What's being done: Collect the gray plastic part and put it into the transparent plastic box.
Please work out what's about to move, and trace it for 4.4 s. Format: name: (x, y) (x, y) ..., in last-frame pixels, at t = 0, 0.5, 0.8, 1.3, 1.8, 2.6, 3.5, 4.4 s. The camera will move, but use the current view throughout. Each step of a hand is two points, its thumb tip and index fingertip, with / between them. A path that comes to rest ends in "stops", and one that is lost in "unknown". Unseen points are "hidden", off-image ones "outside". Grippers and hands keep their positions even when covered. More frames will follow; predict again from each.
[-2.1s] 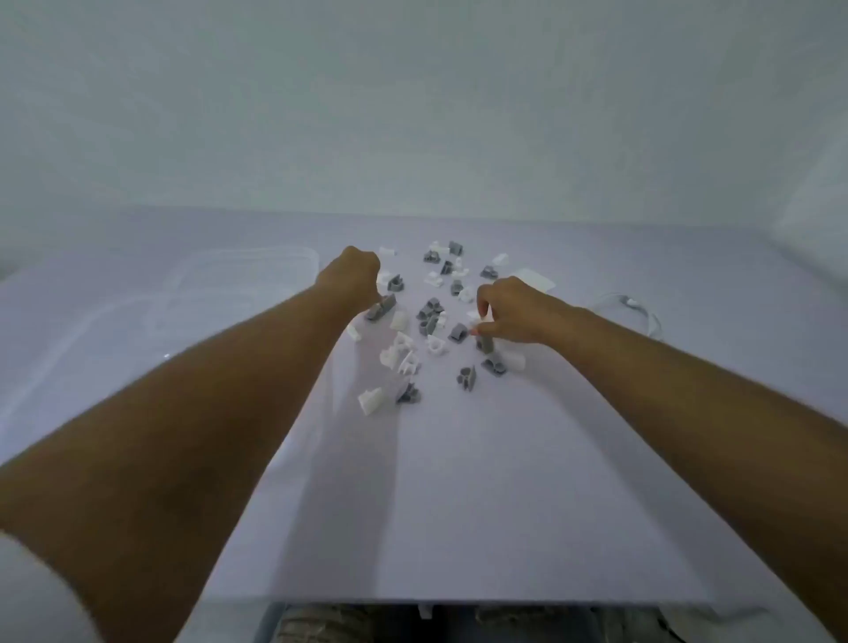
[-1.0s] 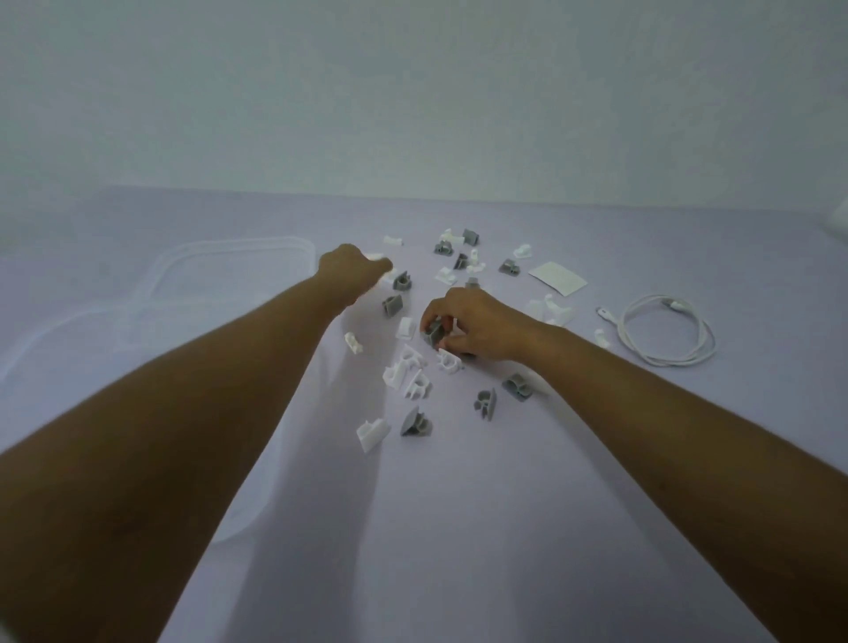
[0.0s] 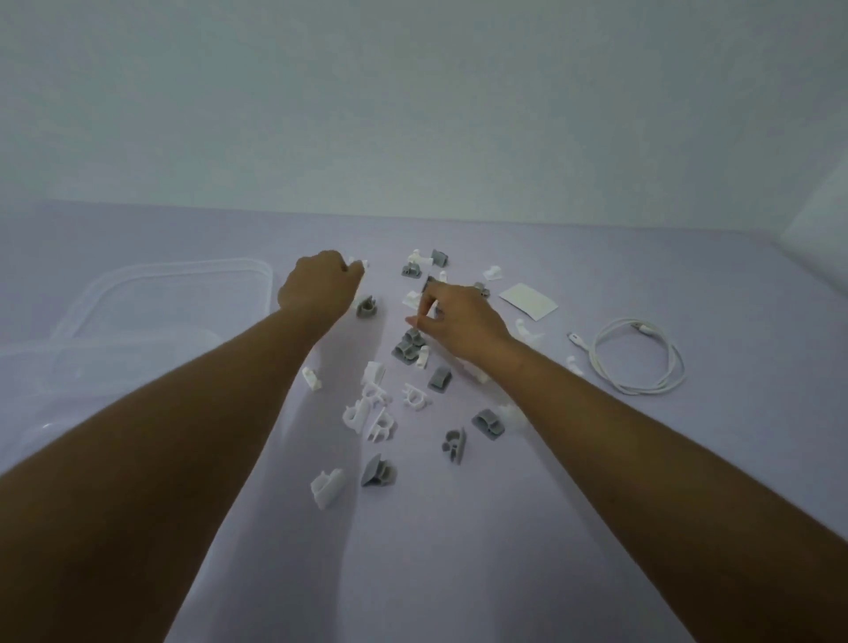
bunch of gray plastic clips: (350, 303) (355, 286) (358, 276) (372, 304) (386, 331) (378, 339) hidden (41, 461)
bunch of gray plastic clips: (465, 296) (453, 298) (482, 291) (473, 361) (494, 347) (500, 364) (462, 424) (145, 408)
left hand: (357, 263)/(341, 282) (386, 280)/(367, 298) (363, 250)/(382, 251) (421, 352)/(402, 330) (403, 283)/(404, 304) (397, 294)/(392, 293) (384, 445)/(376, 432) (48, 385)/(100, 454)
right hand: (410, 315)/(426, 316) (418, 291)/(428, 305) (479, 252)/(467, 263) (451, 381)/(441, 359) (479, 313)/(479, 321) (475, 334)/(471, 331) (446, 452)/(470, 431) (94, 503)/(106, 460)

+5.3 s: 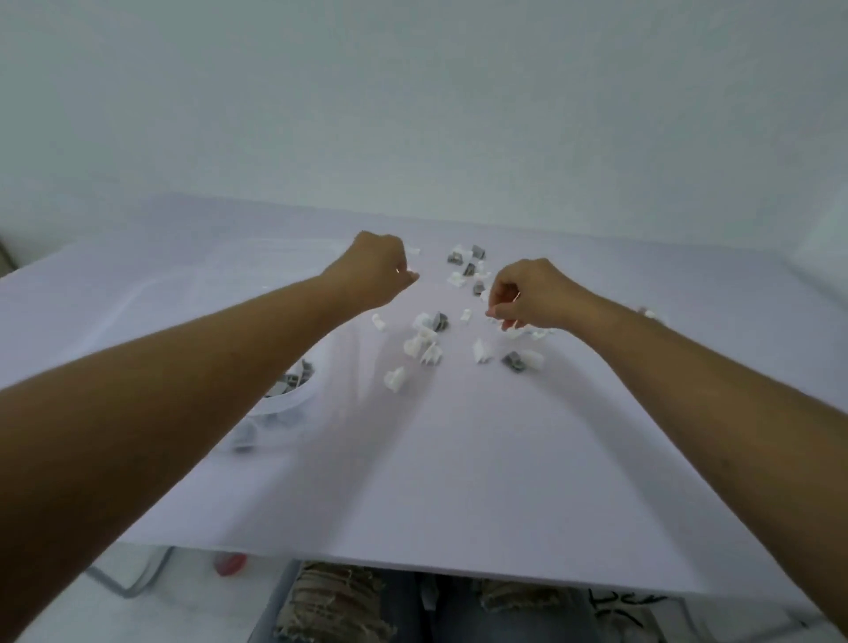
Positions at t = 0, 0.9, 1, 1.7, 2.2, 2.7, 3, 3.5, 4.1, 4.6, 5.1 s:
bunch of gray plastic clips: (440, 322) (460, 267) (455, 263) (449, 237) (445, 219) hidden hidden hidden hidden (323, 214) (209, 372)
bunch of gray plastic clips: (513, 361) (548, 258) (553, 262) (524, 238) (505, 223) (482, 244) (497, 226) (518, 204) (534, 211) (421, 208) (276, 322)
left hand: (416, 269)/(398, 270) (456, 262)/(469, 262) (449, 252)/(467, 254) (496, 271)/(474, 278) (442, 204)/(446, 215) (467, 250)/(449, 247) (467, 236)/(451, 248) (468, 231)/(457, 245) (471, 249)/(460, 256) (341, 206)/(337, 221) (253, 364)/(244, 381)
right hand: (490, 312)/(496, 310) (546, 251)/(536, 256) (547, 244)/(542, 250) (498, 266)/(509, 269) (503, 205)/(496, 219) (474, 247)/(481, 248) (486, 225)/(489, 236) (515, 190)/(508, 202) (522, 207)/(518, 215) (399, 212)/(390, 210) (288, 340)/(277, 347)

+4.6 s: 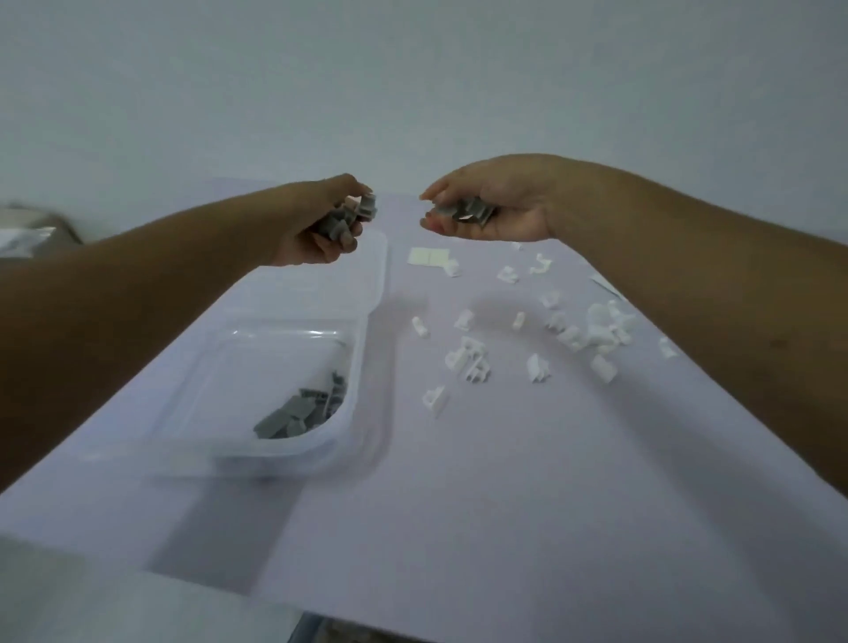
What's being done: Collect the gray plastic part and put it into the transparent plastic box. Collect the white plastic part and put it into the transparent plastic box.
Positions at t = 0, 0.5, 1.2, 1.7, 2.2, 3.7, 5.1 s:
bunch of gray plastic clips: (344, 219) (225, 404) (249, 412) stops
bunch of gray plastic clips: (466, 209) (297, 350) (285, 403) stops
gray plastic clip: hidden (406, 442) (406, 442) (457, 367) (347, 319) hidden hidden
bunch of white plastic clips: (435, 399) (435, 399) (435, 399) (435, 399) (435, 399) (413, 353) hidden
left hand: (371, 200)/(367, 218) (273, 384)/(263, 402) (286, 356)/(281, 374) (285, 352)/(281, 368) (262, 318)/(256, 329) (417, 339)/(425, 351) (476, 295)/(444, 292)
right hand: (439, 206)/(429, 204) (309, 362)/(298, 367) (485, 464)/(522, 438) (413, 352)/(431, 349) (335, 322)/(328, 320) (522, 304)/(520, 309) (516, 337)/(544, 324)

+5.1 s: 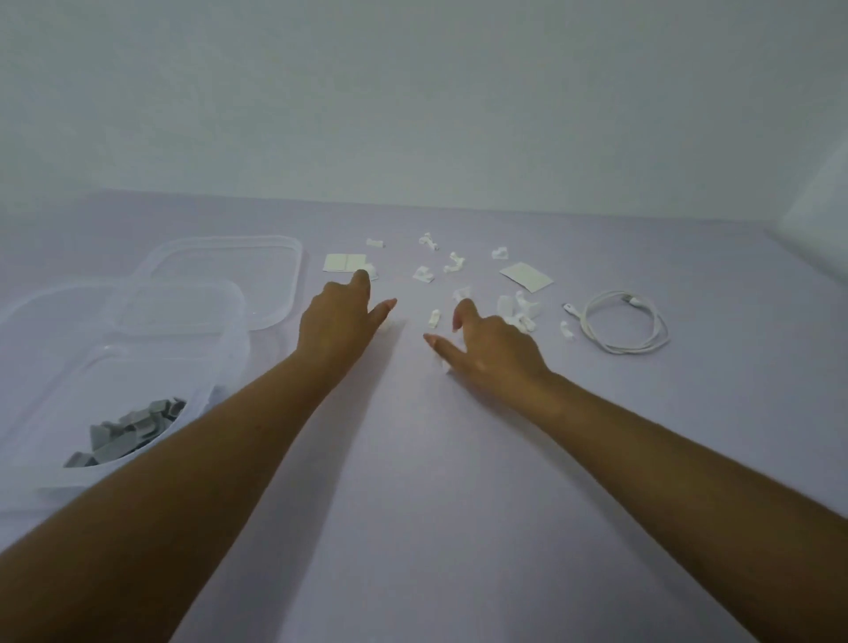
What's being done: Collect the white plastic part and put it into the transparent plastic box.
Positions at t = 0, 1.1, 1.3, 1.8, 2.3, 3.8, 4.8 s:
bunch of white plastic clips: hidden (435, 318) (459, 331) (466, 340) (473, 350) hidden (96, 353)
bunch of white plastic clips: hidden (594, 307) (575, 320) (520, 318) (513, 318) hidden (183, 345)
left hand: (392, 296)/(361, 295) (432, 272)/(461, 274) (465, 292)/(473, 308) (531, 352)/(499, 323) (490, 296)/(489, 324) (522, 271)/(487, 281) (143, 336)/(136, 353)
right hand: (431, 333)/(459, 318) (584, 271)/(578, 284) (561, 275)/(571, 304) (504, 327)/(509, 320) (506, 314)/(517, 325) (526, 277)/(533, 279) (189, 359)/(179, 333)

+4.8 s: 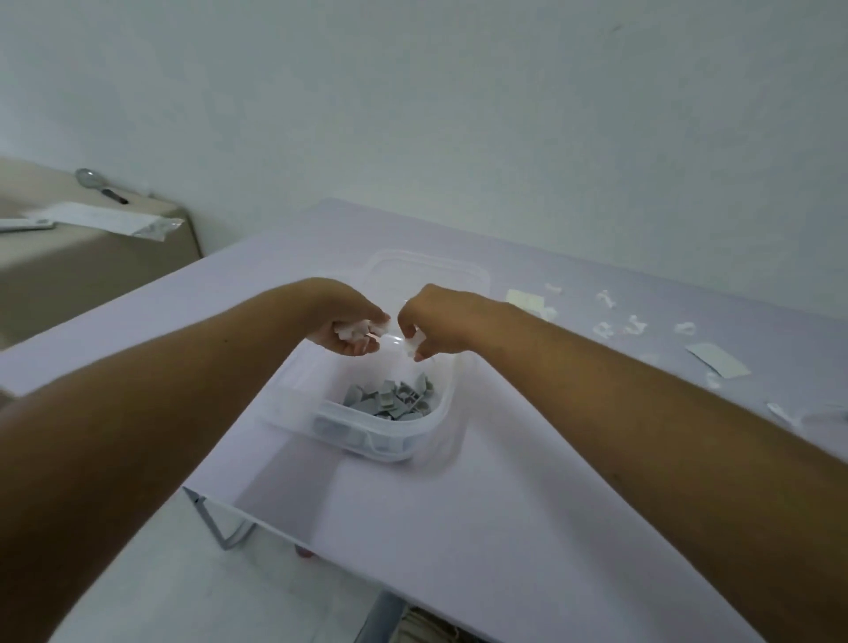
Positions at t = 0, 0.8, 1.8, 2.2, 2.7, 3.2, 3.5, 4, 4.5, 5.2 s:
bunch of white plastic clips: (356, 330) (406, 358) stops
bunch of white plastic clips: (547, 316) (547, 316) hidden hidden hidden hidden (643, 328) (646, 375) (649, 370) (561, 286)
bunch of white plastic clips: hidden hidden (629, 315) hidden hidden hidden (722, 313) (795, 355) (782, 388) (661, 333)
left hand: (387, 326)/(381, 337) (394, 337)/(407, 342) (569, 312)/(553, 298) (564, 305)/(565, 306) (643, 313)/(624, 327) (671, 354)/(648, 339) (649, 317)/(655, 326) (672, 400)/(665, 375) (675, 381)/(650, 357) (568, 266)/(585, 278)
right hand: (417, 354)/(409, 330) (560, 257)/(555, 257) (622, 318)/(624, 309) (605, 318)/(602, 320) (706, 311)/(707, 316) (680, 325)/(695, 318) (724, 309)/(722, 321) (781, 326)/(794, 346) (790, 367)/(766, 362) (668, 364)/(688, 384)

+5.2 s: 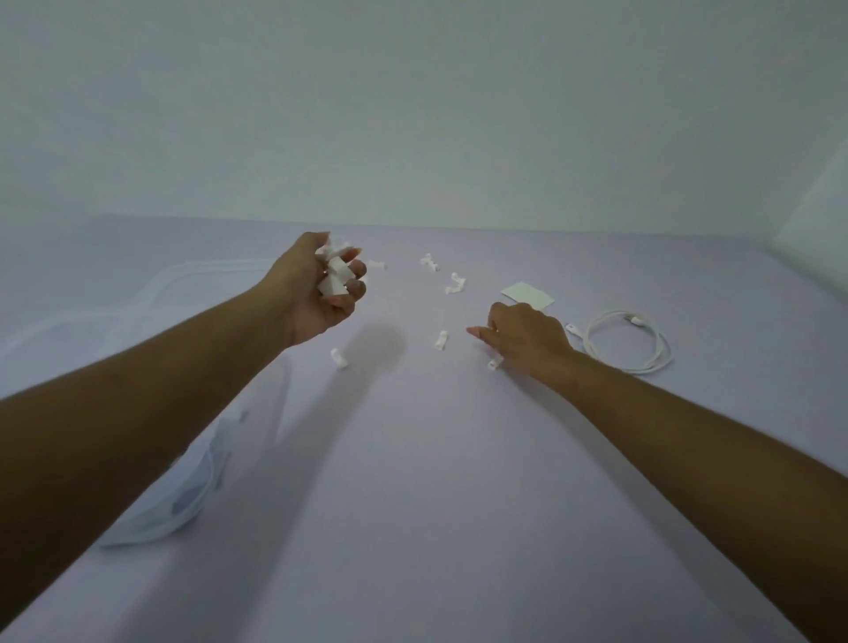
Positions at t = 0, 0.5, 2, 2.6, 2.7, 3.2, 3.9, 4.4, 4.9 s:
bunch of white plastic clips: (334, 269) (149, 315) hidden hidden hidden hidden hidden hidden hidden
bunch of white plastic clips: (440, 293) (309, 273) hidden hidden hidden hidden hidden hidden hidden
bunch of small white plastic clips: (339, 358) (339, 358) hidden hidden (374, 325) (395, 318) (425, 309) hidden hidden
bunch of small white plastic clips: (526, 353) (526, 353) (526, 353) (512, 360) (517, 348) (556, 338) (562, 317) (565, 304) hidden
left hand: (336, 246)/(354, 255) (157, 288)/(179, 295) (349, 330)/(320, 327) (359, 332)/(363, 332) (375, 316)/(389, 331) (440, 311)/(422, 327) (418, 293)/(429, 308) (487, 309)/(464, 325) (484, 307)/(471, 332)
right hand: (471, 316)/(495, 329) (294, 260)/(294, 257) (515, 327)/(530, 335) (516, 340)/(524, 332) (520, 328)/(527, 339) (551, 318)/(550, 334) (477, 355)/(501, 346) (557, 276)/(559, 296) (519, 284)/(522, 302)

